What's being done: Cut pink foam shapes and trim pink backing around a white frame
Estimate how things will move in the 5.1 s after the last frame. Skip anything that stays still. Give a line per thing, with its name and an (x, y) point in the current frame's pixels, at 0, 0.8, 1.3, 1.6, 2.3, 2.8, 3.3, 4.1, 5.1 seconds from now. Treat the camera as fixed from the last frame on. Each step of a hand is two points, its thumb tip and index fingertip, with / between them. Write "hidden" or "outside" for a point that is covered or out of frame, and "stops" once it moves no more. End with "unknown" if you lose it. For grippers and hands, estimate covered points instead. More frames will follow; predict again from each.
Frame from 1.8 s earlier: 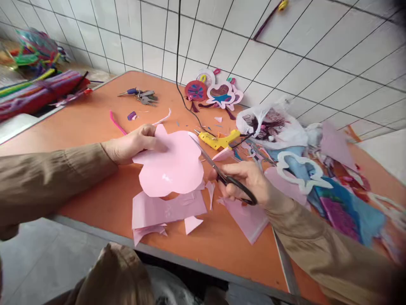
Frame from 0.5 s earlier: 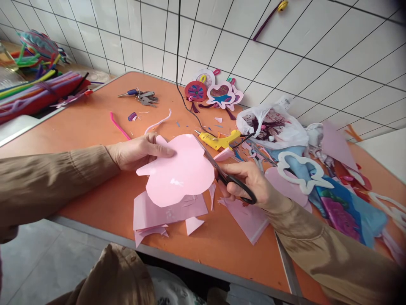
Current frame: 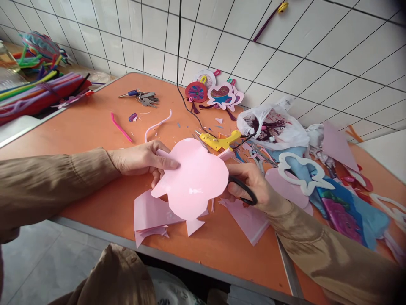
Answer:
pink flower-shaped foam cutout: (193, 178) (204, 180) (202, 176) (203, 173) (200, 152) (199, 151) (194, 137) (205, 147) (204, 155)
black-handled scissors: hidden hidden hidden (228, 174) (230, 171) (232, 166) (221, 172) stops
left hand: (183, 171)/(168, 182) (191, 181)/(174, 199) (189, 175)/(171, 195) (190, 174)/(175, 195) (192, 156)/(182, 178) (193, 155)/(182, 175) (188, 142)/(185, 160) (188, 132)/(186, 157) (193, 146)/(181, 162)
right hand: (226, 185)/(210, 183) (220, 192)/(218, 194) (214, 178)/(213, 175) (224, 171)/(216, 164) (223, 169)/(227, 175) (223, 165)/(223, 169) unknown

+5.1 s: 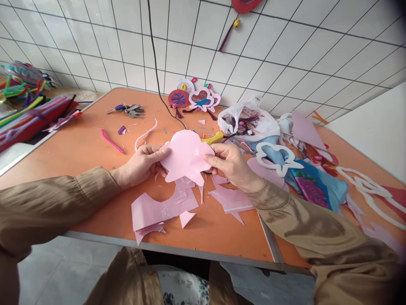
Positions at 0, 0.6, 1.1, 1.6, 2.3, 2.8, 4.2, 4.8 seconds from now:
pink flower-shaped foam cutout: (187, 157) (186, 160) (188, 167) (193, 186) (183, 163) (182, 169) (186, 173) (184, 167)
left hand: (176, 151)/(170, 166) (180, 159)/(166, 176) (175, 159)/(167, 179) unknown
right hand: (199, 158)/(209, 164) (200, 158)/(208, 165) (198, 159)/(204, 165) (205, 170)/(203, 176) (208, 143)/(200, 144) (194, 174)/(198, 177) (206, 149)/(208, 161) (194, 166)/(208, 175)

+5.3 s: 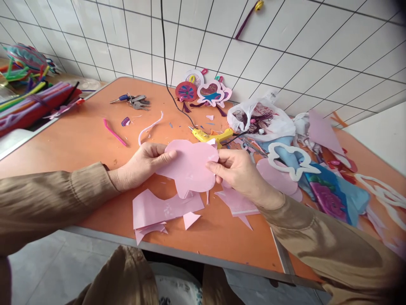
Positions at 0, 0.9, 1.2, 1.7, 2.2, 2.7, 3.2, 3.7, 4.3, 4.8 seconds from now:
pink flower-shaped foam cutout: (189, 166) (189, 163) (187, 155) (189, 154) (191, 154) (192, 153) (193, 153) (194, 153) (189, 158) (188, 156)
left hand: (183, 153)/(172, 169) (185, 157)/(174, 171) (183, 151)/(176, 162) (186, 158)/(175, 174) (187, 160)/(176, 173) (187, 153)/(178, 174) (188, 157)/(176, 174) (173, 132)/(176, 169) (185, 158)/(172, 178) (183, 162)/(173, 174)

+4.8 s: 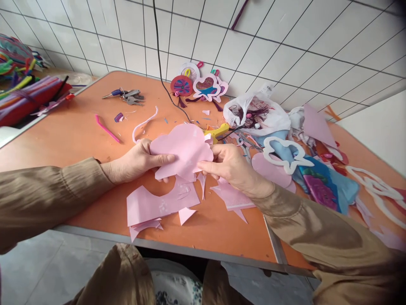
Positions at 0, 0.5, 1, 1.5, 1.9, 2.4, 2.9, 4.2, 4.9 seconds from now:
pink flower-shaped foam cutout: (183, 152) (184, 156) (181, 145) (178, 137) (183, 150) (185, 157) (181, 172) (166, 126) (167, 129)
black-handled scissors: hidden hidden (209, 158) hidden hidden hidden hidden (209, 139) (203, 150)
left hand: (178, 158)/(168, 171) (179, 160)/(167, 177) (178, 150)/(170, 161) (178, 145)/(171, 156) (180, 156)/(170, 171) (179, 160)/(167, 175) (162, 167)/(171, 157) (168, 133)/(160, 148) (172, 135)/(166, 138)
right hand: (197, 164)/(204, 169) (206, 148)/(217, 165) (220, 130)/(217, 145) (187, 163)/(195, 174) (200, 151)/(205, 152) (209, 144)/(210, 154) (212, 140)/(209, 146) (208, 145)/(210, 135) (203, 155)/(199, 153)

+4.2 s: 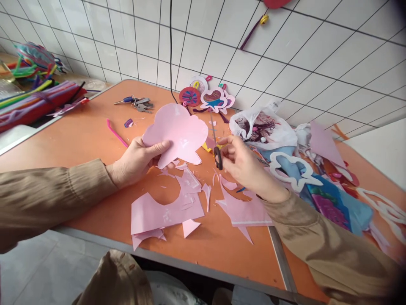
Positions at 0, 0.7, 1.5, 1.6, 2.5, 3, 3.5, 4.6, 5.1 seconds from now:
pink flower-shaped foam cutout: (176, 135) (177, 137) (188, 143) (187, 143) (184, 139) (184, 139) (177, 130) (172, 124) (173, 124)
black-handled scissors: (216, 149) (209, 160) (215, 172) (215, 172) (205, 167) (202, 168) (200, 166) (213, 170) (213, 171)
left hand: (178, 142)/(169, 155) (182, 144)/(175, 146) (189, 149)/(184, 157) (189, 150)/(184, 157) (184, 148)/(179, 149) (185, 147)/(180, 149) (180, 141)/(173, 147) (172, 136)/(168, 141) (173, 137)/(170, 142)
right hand: (215, 156)/(218, 146) (209, 165)/(205, 163) (200, 165)/(205, 168) (200, 165)/(205, 169) (211, 167)/(206, 164) (207, 168)/(201, 163) (213, 169)/(201, 162) (208, 180)/(200, 173) (210, 180)/(202, 175)

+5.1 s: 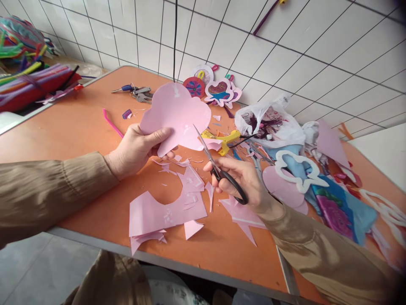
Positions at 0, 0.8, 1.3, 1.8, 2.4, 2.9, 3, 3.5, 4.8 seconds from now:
left hand: (175, 131)/(172, 137) (176, 132)/(172, 137) (175, 132)/(173, 137) (172, 132)/(173, 137) (174, 132)/(172, 137) (175, 132)/(172, 137) (175, 132)/(171, 137) (179, 133)/(172, 145) (175, 135)/(171, 140)
right hand: (216, 181)/(205, 174) (217, 180)/(205, 174) (215, 181)/(204, 175) (208, 181)/(206, 176) stops

